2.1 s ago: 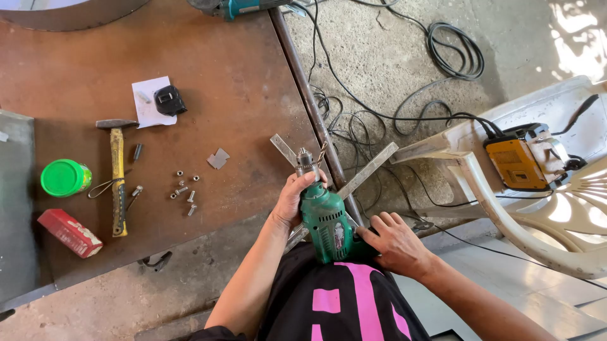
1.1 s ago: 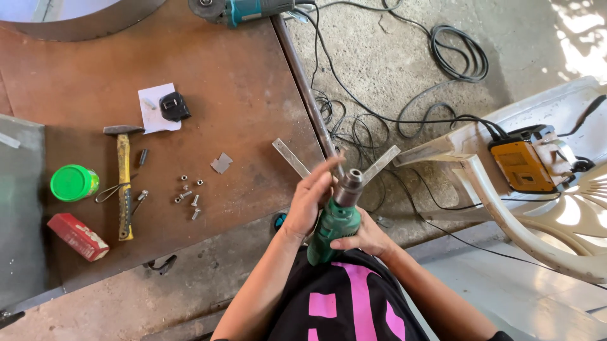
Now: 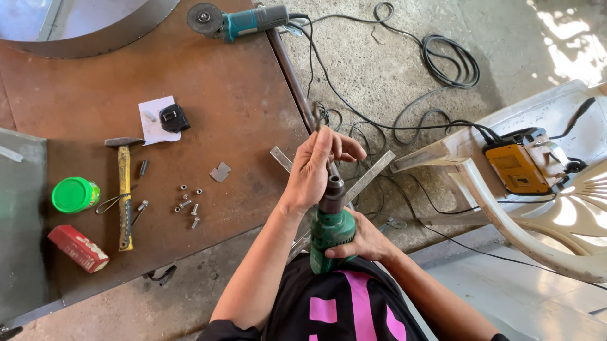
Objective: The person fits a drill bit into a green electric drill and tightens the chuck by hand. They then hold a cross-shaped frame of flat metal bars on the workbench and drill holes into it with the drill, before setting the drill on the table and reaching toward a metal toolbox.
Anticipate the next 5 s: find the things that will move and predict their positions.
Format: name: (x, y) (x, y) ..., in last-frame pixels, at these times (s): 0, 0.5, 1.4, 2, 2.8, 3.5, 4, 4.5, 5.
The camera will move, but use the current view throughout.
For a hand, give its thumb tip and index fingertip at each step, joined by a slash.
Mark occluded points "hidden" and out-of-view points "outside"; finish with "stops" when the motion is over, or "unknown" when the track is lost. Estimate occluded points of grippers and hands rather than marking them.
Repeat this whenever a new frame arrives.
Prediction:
green electric drill: (332, 230) (331, 230) (320, 234) (312, 243) (325, 240) (325, 242) (329, 243) stops
twist drill bit: (318, 119) (329, 139) (277, 117) (249, 149) (269, 129) (272, 145) (275, 145) (278, 144) (290, 142)
left hand: (321, 131)/(335, 158) (335, 154)/(336, 179) (281, 129)/(298, 152) (249, 158)/(266, 172) (275, 142)/(294, 160) (261, 151)/(300, 157) (323, 194)/(317, 194) (323, 193)/(320, 197) (332, 196)/(329, 200)
right hand: (329, 255)/(320, 221) (326, 255)/(320, 224) (314, 238)/(308, 222) (365, 276)/(339, 232) (370, 263)/(354, 237) (372, 261)/(358, 237) (375, 258)/(365, 237) (373, 259)/(362, 238) (390, 262)/(385, 212)

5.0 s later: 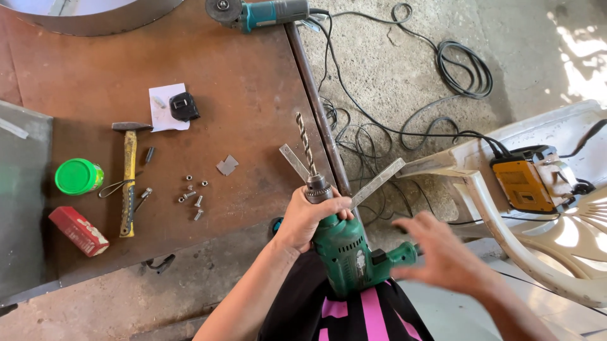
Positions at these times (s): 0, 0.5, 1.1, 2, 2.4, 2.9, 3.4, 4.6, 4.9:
twist drill bit: (305, 143) (320, 143) (324, 143) (326, 145) (331, 141) (315, 137) (323, 139) (344, 140) (339, 135)
metal chuck key: hidden (349, 194) (350, 189) (345, 192) (347, 200) (349, 184) (345, 182) (342, 206) (347, 203)
left hand: (345, 202)/(341, 205) (307, 172)/(348, 197) (317, 172)/(348, 196) (334, 175)/(335, 188) (329, 174)/(330, 186) (304, 168)/(338, 178) (313, 169)/(344, 183) (345, 176)/(358, 179) (345, 172)/(356, 177)
right hand: (395, 272)/(393, 220) (354, 204)/(352, 190) (349, 198)/(351, 179) (343, 192)/(355, 205) (337, 211)/(366, 208) (350, 185)/(360, 195) (345, 182)/(357, 197) (336, 231)/(363, 192) (340, 233)/(359, 190)

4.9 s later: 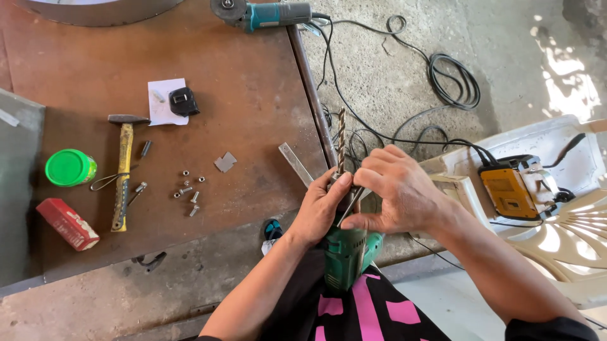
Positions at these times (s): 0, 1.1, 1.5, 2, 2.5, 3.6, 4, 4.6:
twist drill bit: (341, 140) (319, 136) (329, 137) (334, 137) (334, 141) (336, 144) (321, 137) (329, 141)
metal chuck key: (351, 205) (373, 182) (352, 193) (350, 198) (345, 204) (354, 194) (357, 204) (356, 193)
left hand: (347, 176)/(357, 181) (323, 166)/(334, 177) (316, 164)/(341, 178) (320, 167)/(344, 191) (343, 176)/(347, 187) (342, 178)/(351, 186) (315, 168)/(339, 179) (317, 168)/(345, 182)
right hand: (343, 233)/(362, 192) (373, 174)/(394, 177) (352, 179)/(366, 190) (343, 179)/(363, 186) (344, 217)/(360, 185) (345, 215)/(361, 195) (350, 234)/(371, 194) (349, 221)/(365, 187)

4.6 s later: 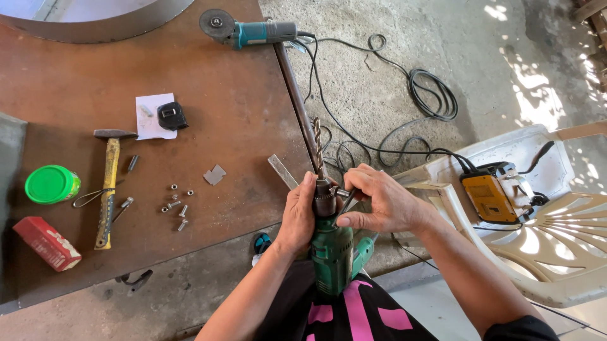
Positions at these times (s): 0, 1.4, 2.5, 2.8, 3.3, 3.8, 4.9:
green electric drill: (332, 248) (335, 256) (337, 256) (326, 247) (327, 250) (323, 250) (296, 264)
twist drill bit: (319, 148) (315, 157) (332, 154) (302, 144) (296, 147) (286, 147) (237, 175)
metal chuck key: (346, 197) (335, 209) (347, 199) (398, 196) (389, 233) (393, 238) (386, 232)
left hand: (308, 174)/(336, 187) (330, 189)/(334, 195) (336, 184)/(346, 198) (309, 171)/(324, 189) (304, 171)/(319, 190) (294, 169)/(311, 186) (237, 189)/(264, 203)
right hand: (340, 225)/(355, 192) (326, 227)/(340, 198) (357, 218)/(345, 210) (389, 211)/(384, 202) (396, 226)/(383, 226) (399, 230)/(386, 233) (393, 231)/(382, 233)

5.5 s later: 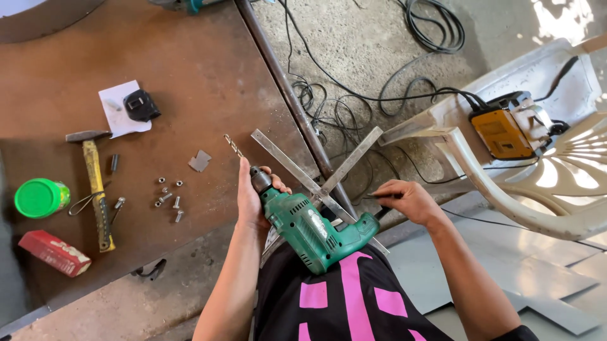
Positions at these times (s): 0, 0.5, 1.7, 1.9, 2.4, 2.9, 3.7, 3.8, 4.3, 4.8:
green electric drill: (305, 227) (328, 181) (449, 190) (513, 186) (524, 147) (546, 76) (263, 91) (264, 91) (267, 92) (264, 99)
twist drill bit: (234, 148) (254, 139) (381, 143) (442, 126) hidden hidden hidden hidden hidden hidden
metal chuck key: (391, 196) hidden (447, 244) (447, 244) hidden hidden hidden hidden hidden hidden
left hand: (240, 160)/(267, 171) (262, 137)/(292, 143) (265, 145)/(274, 150) (234, 159)/(242, 163) (301, 217)/(285, 215) (298, 153)/(288, 153) (243, 63)/(250, 75) (246, 64)/(251, 76) (249, 68)/(254, 79) (245, 76)/(253, 78)
right hand: (380, 200)/(375, 194) (364, 227)/(354, 172) (454, 223)/(460, 210) (504, 218)/(515, 210) unknown

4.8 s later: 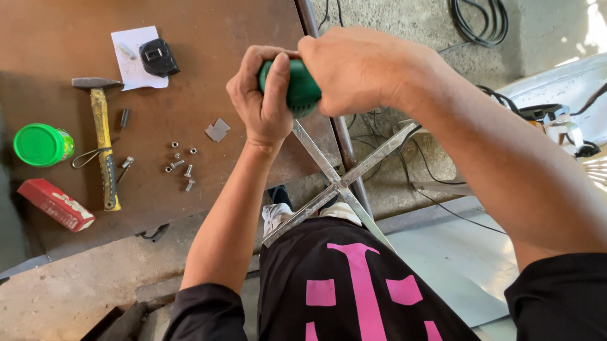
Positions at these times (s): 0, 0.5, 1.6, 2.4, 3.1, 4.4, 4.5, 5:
green electric drill: (296, 85) (285, 92) (276, 77) (267, 76) (271, 72) (267, 68) (278, 66) (263, 71)
left hand: (280, 55)/(287, 58) (267, 73)/(275, 67) (256, 57)/(263, 52) (246, 58)/(254, 53) (247, 54)/(256, 50) (239, 48)/(249, 46) (253, 45)/(261, 42) (235, 56)/(246, 52)
right hand: (332, 102)/(324, 69) (327, 102)/(314, 75) (319, 82)/(309, 64) (307, 75)/(301, 62) (312, 70)/(308, 63) (302, 62)/(299, 59) (316, 65)/(312, 61) (295, 66)/(294, 60)

